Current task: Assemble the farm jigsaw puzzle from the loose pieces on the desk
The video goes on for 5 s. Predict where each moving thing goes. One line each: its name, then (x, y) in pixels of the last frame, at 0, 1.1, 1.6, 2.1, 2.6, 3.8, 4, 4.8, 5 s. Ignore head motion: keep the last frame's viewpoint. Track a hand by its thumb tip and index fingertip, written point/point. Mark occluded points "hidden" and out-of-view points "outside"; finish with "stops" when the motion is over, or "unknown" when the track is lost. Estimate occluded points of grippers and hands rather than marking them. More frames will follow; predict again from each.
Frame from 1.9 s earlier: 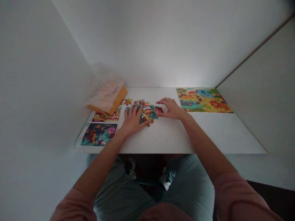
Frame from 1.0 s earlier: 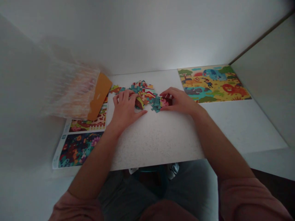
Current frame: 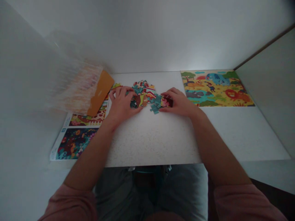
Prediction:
brown and green puzzle piece: (141, 101) (146, 128) (146, 128) (146, 128) (146, 128) hidden hidden hidden hidden
brown puzzle piece with white fence: hidden (159, 106) (148, 118) (146, 125) stops
pink pig puzzle piece: (166, 101) hidden hidden (167, 103) (159, 112) (152, 120) stops
left hand: (142, 105)/(137, 99) (144, 101)/(140, 101) (145, 97)/(140, 100) (144, 105)/(143, 104) (142, 101)/(140, 101) (143, 106)/(143, 98) (144, 108)/(146, 101) (145, 107)/(148, 99) (145, 108)/(149, 101)
right hand: (159, 111)/(158, 99) (158, 115)/(162, 101) (149, 129)/(154, 118) (166, 109)/(166, 102) (158, 120)/(157, 111) (155, 105)/(153, 93) (153, 105)/(151, 94) (163, 93)/(163, 87) (165, 94)/(165, 86)

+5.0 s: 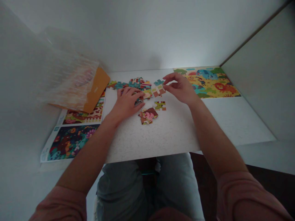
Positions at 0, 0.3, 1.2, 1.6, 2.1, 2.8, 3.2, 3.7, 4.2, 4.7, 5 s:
brown puzzle piece with white fence: (159, 91) (158, 104) (158, 104) (158, 104) hidden hidden hidden hidden hidden hidden hidden
yellow and pink puzzle piece: (147, 94) (147, 94) (149, 99) (153, 115) stops
teal-backed barn roof puzzle piece: (159, 82) (160, 84) (160, 84) (151, 105) (150, 105) (150, 107) (150, 107) hidden hidden hidden hidden
teal-backed multicolored puzzle piece: hidden hidden hidden (137, 95) (137, 95) (148, 100) stops
red and white striped puzzle piece: hidden hidden hidden hidden hidden hidden (146, 86) (146, 86) (152, 87) (160, 90) (157, 103)
left hand: (142, 103)/(145, 96) (144, 101)/(146, 92) (146, 104)/(145, 94) (137, 98)/(134, 90) (139, 99)/(136, 93) (140, 94)/(139, 91) (138, 103)/(136, 95) (131, 96)/(133, 92) (131, 96)/(129, 90) (126, 91)/(127, 90) (128, 93)/(128, 89)
right hand: (161, 88)/(160, 81) (161, 90)/(161, 84) (157, 86)/(162, 80) (158, 99)/(158, 96) (151, 104)/(150, 100) (155, 88)/(151, 91) (148, 102)/(147, 97) (153, 97)/(153, 95) (146, 90)/(148, 87) (155, 96)/(157, 94) (155, 94)/(153, 90)

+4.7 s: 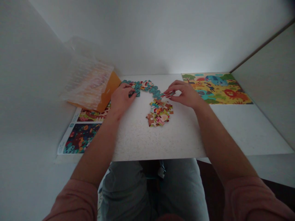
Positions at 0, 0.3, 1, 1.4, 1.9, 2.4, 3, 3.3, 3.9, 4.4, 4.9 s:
red and white striped puzzle piece: (169, 94) (165, 106) (165, 106) hidden hidden hidden hidden hidden hidden hidden hidden
teal-backed green puzzle piece: (158, 95) (158, 95) (163, 93) (161, 109) (159, 111) (159, 111) (159, 111) (159, 111) (159, 111) hidden hidden
pale blue and green puzzle piece: hidden (134, 94) (145, 99) (145, 115) stops
pale blue puzzle piece: hidden hidden hidden (140, 98) (142, 96) (145, 105) stops
pale blue puzzle piece: hidden hidden hidden (154, 91) (154, 91) (153, 91) (156, 93) (155, 93) (157, 99) stops
pink and red puzzle piece: hidden hidden hidden hidden hidden hidden hidden hidden hidden (148, 86) (159, 88)
left hand: (135, 93)/(136, 93) (137, 96)/(137, 92) (147, 91)/(145, 93) (142, 101)/(141, 96) (143, 99)/(141, 96) (144, 99)/(143, 96) (142, 92)/(140, 94) (142, 92)/(140, 93) (142, 93)/(139, 95) (138, 97)/(132, 88) (137, 96)/(137, 91)
right hand: (164, 100)/(165, 97) (163, 97)/(162, 94) (161, 95)/(167, 93) (165, 112)/(164, 105) (156, 96)/(155, 90) (155, 95)/(155, 92) (153, 99)/(155, 92) (155, 99)/(157, 92) (163, 97)/(163, 94) (142, 90)/(145, 83) (158, 93)/(162, 89)

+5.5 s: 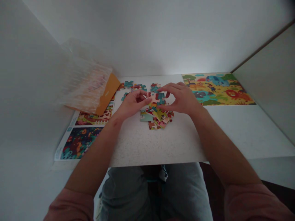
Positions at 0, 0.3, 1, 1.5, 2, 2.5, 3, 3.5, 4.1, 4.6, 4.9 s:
teal-backed yellow-green puzzle piece: (160, 98) (163, 92) (156, 90) (154, 92) (153, 103) (153, 103) (153, 103) (153, 103) hidden hidden hidden
pink and red puzzle piece: (155, 88) (155, 88) (155, 88) (155, 88) (155, 88) (156, 86) (161, 90) (148, 112) (148, 112) hidden hidden
teal-backed puzzle piece: hidden hidden hidden hidden hidden hidden (166, 81) (167, 84) (161, 100) hidden hidden
left hand: (152, 100)/(149, 99) (147, 104)/(146, 103) (140, 97)/(139, 99) (140, 98)/(139, 99) (140, 97)/(139, 98) (140, 96)/(139, 99) (139, 97)/(139, 99) (136, 96)/(133, 87) (136, 96)/(133, 90) (151, 106)/(150, 95) (134, 103)/(128, 94)
right hand: (156, 106)/(154, 93) (163, 101)/(158, 91) (155, 92)/(158, 88) (155, 95)/(156, 90) (163, 92)/(160, 92) (153, 91)/(158, 85) (162, 88)/(167, 88) (165, 87)/(167, 83) (166, 104)/(163, 98) (163, 94)/(163, 93) (164, 94)/(162, 94)

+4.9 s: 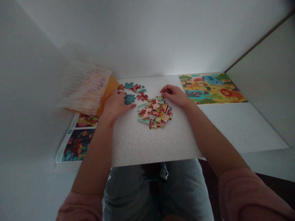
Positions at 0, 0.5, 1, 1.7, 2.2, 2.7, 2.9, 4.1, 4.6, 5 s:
red barn door puzzle piece: (130, 99) (129, 95) (156, 112) stops
left hand: (133, 104)/(128, 95) (134, 94)/(134, 93) (146, 101)/(148, 98) (137, 99)/(133, 96) (138, 98)/(138, 91) (138, 98)/(136, 89) (137, 97)/(134, 96) (137, 97)/(136, 92) (128, 96)/(128, 93) (129, 98)/(126, 90)
right hand: (162, 95)/(161, 94) (160, 95)/(160, 94) (161, 95)/(160, 94) (161, 95)/(160, 95) (159, 96)/(161, 95) (160, 96)/(160, 95) (158, 96)/(160, 95) (158, 96)/(161, 95) (159, 95)/(160, 94) (139, 99)/(141, 92)

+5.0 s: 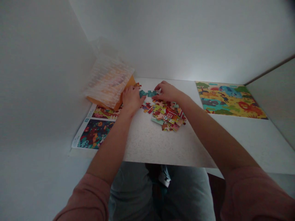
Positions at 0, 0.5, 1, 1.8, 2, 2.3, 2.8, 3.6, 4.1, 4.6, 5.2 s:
brown and green puzzle piece: hidden hidden hidden hidden hidden hidden hidden hidden (164, 123) (161, 113) (161, 120)
pink pig puzzle piece: hidden hidden hidden hidden hidden hidden hidden hidden (171, 114) (170, 106) (172, 105)
red barn door puzzle piece: (170, 114) (170, 114) (170, 114) (170, 114) (170, 114) (163, 106) hidden hidden hidden hidden hidden
teal-backed sky puzzle piece: (153, 94) (161, 87) (175, 103) (175, 103) (175, 103) (176, 100) hidden hidden hidden hidden hidden
teal-backed red barn puzzle piece: (143, 94) (145, 89) (157, 100) (157, 99) (158, 100) hidden hidden hidden hidden hidden hidden
left hand: (143, 96)/(141, 88) (142, 93)/(144, 89) (142, 94)/(146, 88) (159, 103)/(153, 93) (165, 114)/(158, 95) (157, 101)/(150, 91) (162, 105)/(159, 94) (165, 107)/(159, 93) (167, 111)/(164, 96) (169, 113)/(164, 96) (165, 124)/(167, 102)
right hand: (152, 99)/(154, 93) (159, 89)/(163, 88) (183, 103)/(179, 103) (179, 102)/(175, 98) (175, 115)/(170, 101) (173, 108)/(168, 95) (169, 109)/(167, 95) (171, 118)/(170, 94) (172, 119)/(169, 94) (171, 113)/(167, 98) (171, 111)/(172, 103)

